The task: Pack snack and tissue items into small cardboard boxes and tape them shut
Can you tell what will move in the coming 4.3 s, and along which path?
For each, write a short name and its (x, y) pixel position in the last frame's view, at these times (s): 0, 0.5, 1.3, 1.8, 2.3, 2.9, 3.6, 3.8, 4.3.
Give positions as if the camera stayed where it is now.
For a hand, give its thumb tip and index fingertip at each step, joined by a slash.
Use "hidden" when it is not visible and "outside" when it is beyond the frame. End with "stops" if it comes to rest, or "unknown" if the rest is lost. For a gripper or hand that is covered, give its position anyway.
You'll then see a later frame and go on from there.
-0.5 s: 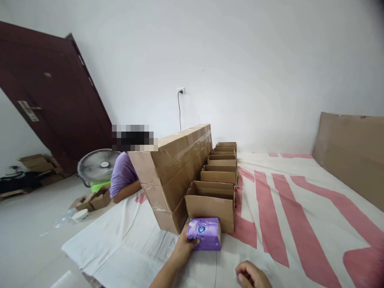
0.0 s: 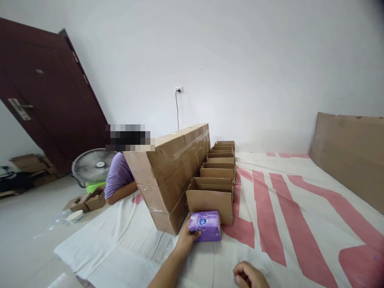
left hand: (201, 231)/(199, 217) (201, 228)/(196, 214) (194, 226)/(189, 215) (195, 228)/(192, 218) (195, 229)/(193, 220) (195, 229)/(193, 220) (196, 229)/(194, 220) stops

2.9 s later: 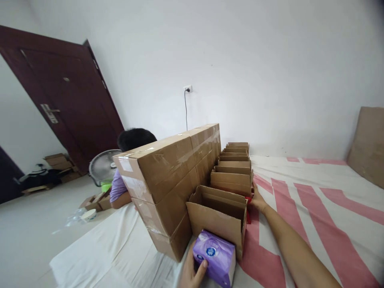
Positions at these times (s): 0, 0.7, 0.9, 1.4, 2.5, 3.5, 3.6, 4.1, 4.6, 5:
open small cardboard box: (217, 218) (217, 218) (217, 218) (217, 218) (226, 213) stops
purple tissue pack: (214, 258) (214, 258) (214, 258) (215, 260) (216, 260) (219, 245) stops
left hand: (202, 259)/(200, 242) (204, 258)/(201, 242) (203, 257)/(200, 241) (205, 256)/(204, 242) (212, 261)/(204, 238) (223, 284)/(227, 257) (224, 285)/(227, 257) outside/(148, 279) (122, 256)/(123, 245) outside/(140, 282)

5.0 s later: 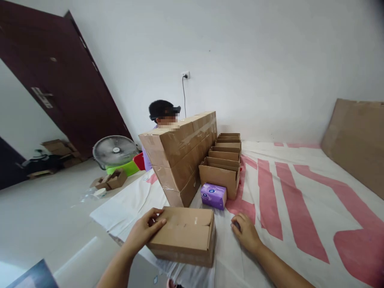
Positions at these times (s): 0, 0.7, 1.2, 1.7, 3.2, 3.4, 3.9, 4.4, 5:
small cardboard box with taped flaps: (183, 235) (232, 246) (236, 252) (231, 258) (232, 264) (233, 261) (236, 252) (234, 253) (236, 264)
green and black utility knife: hidden outside outside (264, 232) (236, 205) (243, 205) (298, 217) (302, 231) (310, 261)
left hand: (166, 217)/(163, 213) (208, 227)/(210, 216) (214, 239)/(218, 223) stops
right hand: (233, 224)/(232, 225) (273, 261)/(262, 254) outside/(317, 287) (257, 235)/(242, 228) (230, 231)/(230, 235) (238, 233)/(239, 238) (302, 233)/(284, 236) (288, 245)/(280, 247) (231, 235)/(224, 241)

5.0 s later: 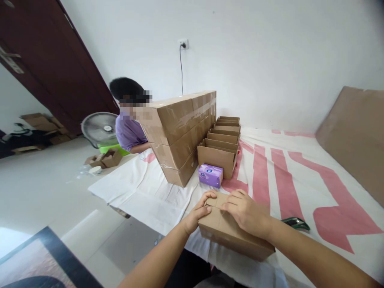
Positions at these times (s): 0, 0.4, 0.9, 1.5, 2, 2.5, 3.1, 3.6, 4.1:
left hand: (210, 211)/(215, 198) (210, 210)/(215, 198) (210, 209)/(214, 197) (207, 216)/(209, 196) (201, 228)/(201, 232) (194, 234)/(206, 235) (220, 254)/(229, 229) (208, 223)/(210, 220) (204, 224)/(206, 218)
right hand: (227, 208)/(221, 212) (277, 228)/(269, 229) outside/(290, 287) (285, 246)/(281, 227) (259, 265)/(253, 240) (265, 255)/(254, 240) (265, 279)/(250, 222) (271, 270)/(265, 221) (285, 248)/(281, 228)

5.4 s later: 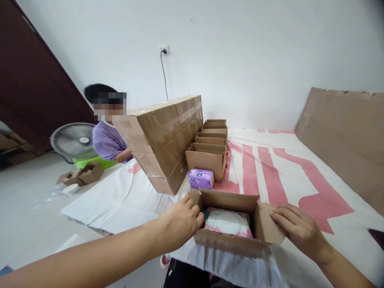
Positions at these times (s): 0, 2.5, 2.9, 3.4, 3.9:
small cardboard box with taped flaps: (229, 224) (229, 231) (223, 228) (214, 204) (211, 204)
pink wet wipes pack: (228, 224) hidden (234, 235) (231, 169) (221, 150)
left hand: (196, 227)/(194, 225) (200, 247)/(202, 241) (195, 245)/(196, 239) (188, 226)/(195, 206) (219, 145)/(219, 139)

